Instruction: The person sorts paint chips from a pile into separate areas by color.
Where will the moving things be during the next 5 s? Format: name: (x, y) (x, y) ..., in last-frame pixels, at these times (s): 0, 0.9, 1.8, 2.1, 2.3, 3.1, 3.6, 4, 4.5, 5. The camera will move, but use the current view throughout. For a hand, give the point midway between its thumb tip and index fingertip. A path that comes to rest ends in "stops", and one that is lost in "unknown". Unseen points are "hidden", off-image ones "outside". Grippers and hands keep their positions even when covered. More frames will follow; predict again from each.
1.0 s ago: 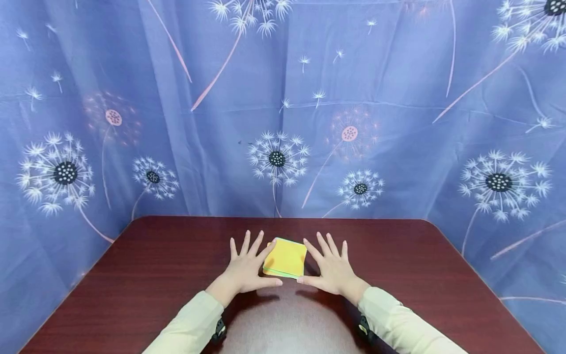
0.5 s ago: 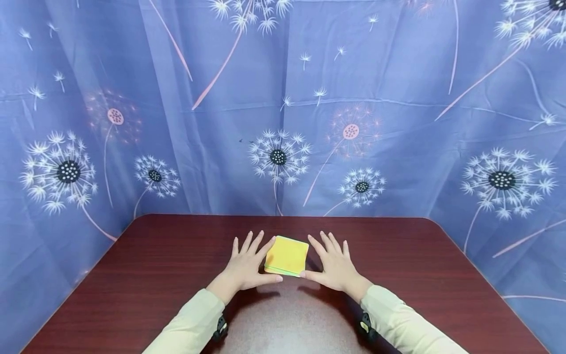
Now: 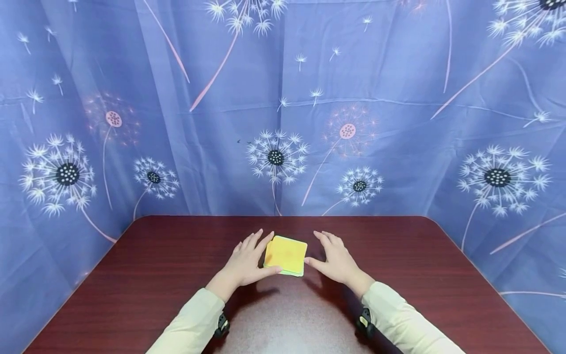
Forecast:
left hand: (280, 251) (277, 243) (273, 238) (273, 236) (274, 236) (275, 241) stops
right hand: (313, 246) (315, 237) (309, 230) (312, 230) (313, 233) (307, 240) stops

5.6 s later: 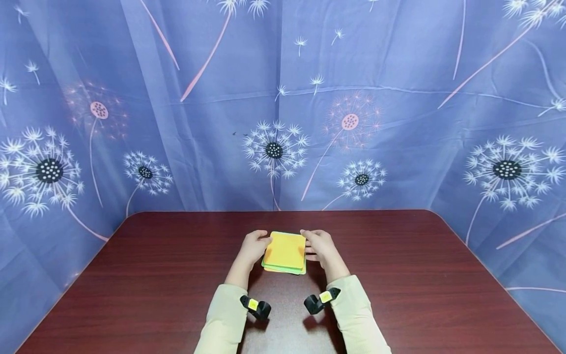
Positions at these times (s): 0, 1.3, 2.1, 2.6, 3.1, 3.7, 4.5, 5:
yellow paint chip: (285, 250) (286, 243) (281, 236) (273, 237) (264, 240) (253, 242) (239, 248) (231, 253)
left hand: (272, 235) (271, 232) (266, 231) (259, 232) (249, 235) (240, 238) (228, 240) (222, 243)
right hand: (307, 233) (308, 229) (303, 231) (297, 235) (286, 239) (277, 238) (262, 244) (254, 246)

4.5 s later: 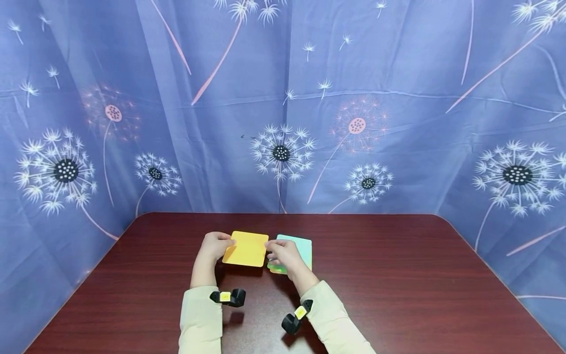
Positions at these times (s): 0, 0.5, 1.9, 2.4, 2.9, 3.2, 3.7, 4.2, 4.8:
yellow paint chip: (246, 249) (238, 254) stops
left hand: (235, 241) (229, 244) (233, 238) (238, 235) (248, 228) (256, 229) (263, 231) (271, 236) (274, 242)
right hand: (269, 246) (260, 248) (257, 246) (263, 245) (276, 242) (286, 240) (294, 241) (303, 241) (308, 242)

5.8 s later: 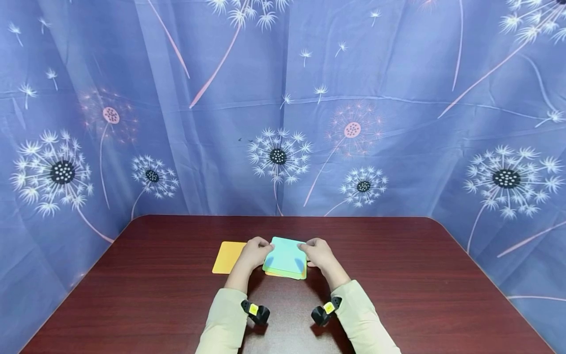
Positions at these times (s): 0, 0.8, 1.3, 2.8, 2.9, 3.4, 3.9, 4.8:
light blue paint chip: (287, 255) (286, 251) (284, 249) (286, 244) (286, 243) (287, 242) (288, 239) (293, 239)

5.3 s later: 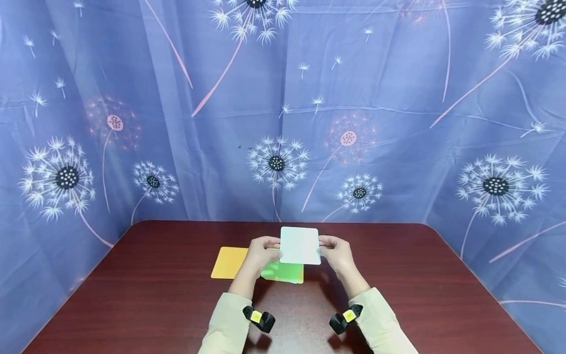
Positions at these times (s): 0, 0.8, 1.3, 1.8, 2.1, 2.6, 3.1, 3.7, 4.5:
light blue paint chip: (300, 245) (315, 249) (324, 255) (328, 260) (329, 261) stops
left hand: (283, 249) (301, 254) (310, 259) (316, 265) (319, 266) (320, 266) (320, 266) (315, 257) (304, 248)
right hand: (322, 245) (337, 247) (342, 251) (344, 254) (344, 256) (346, 260) (347, 253) (345, 248) (333, 247)

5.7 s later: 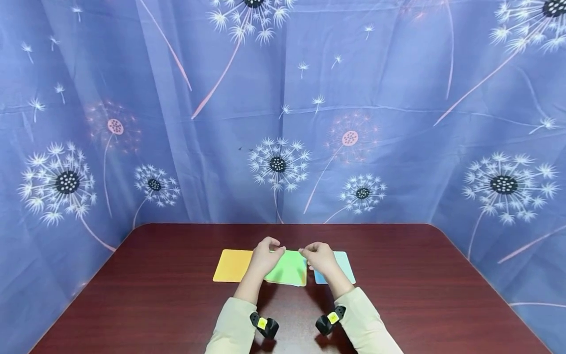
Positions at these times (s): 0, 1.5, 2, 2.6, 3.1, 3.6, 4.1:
left hand: (285, 247) (279, 252) (280, 252) (279, 250) (278, 249) (276, 250) (275, 254)

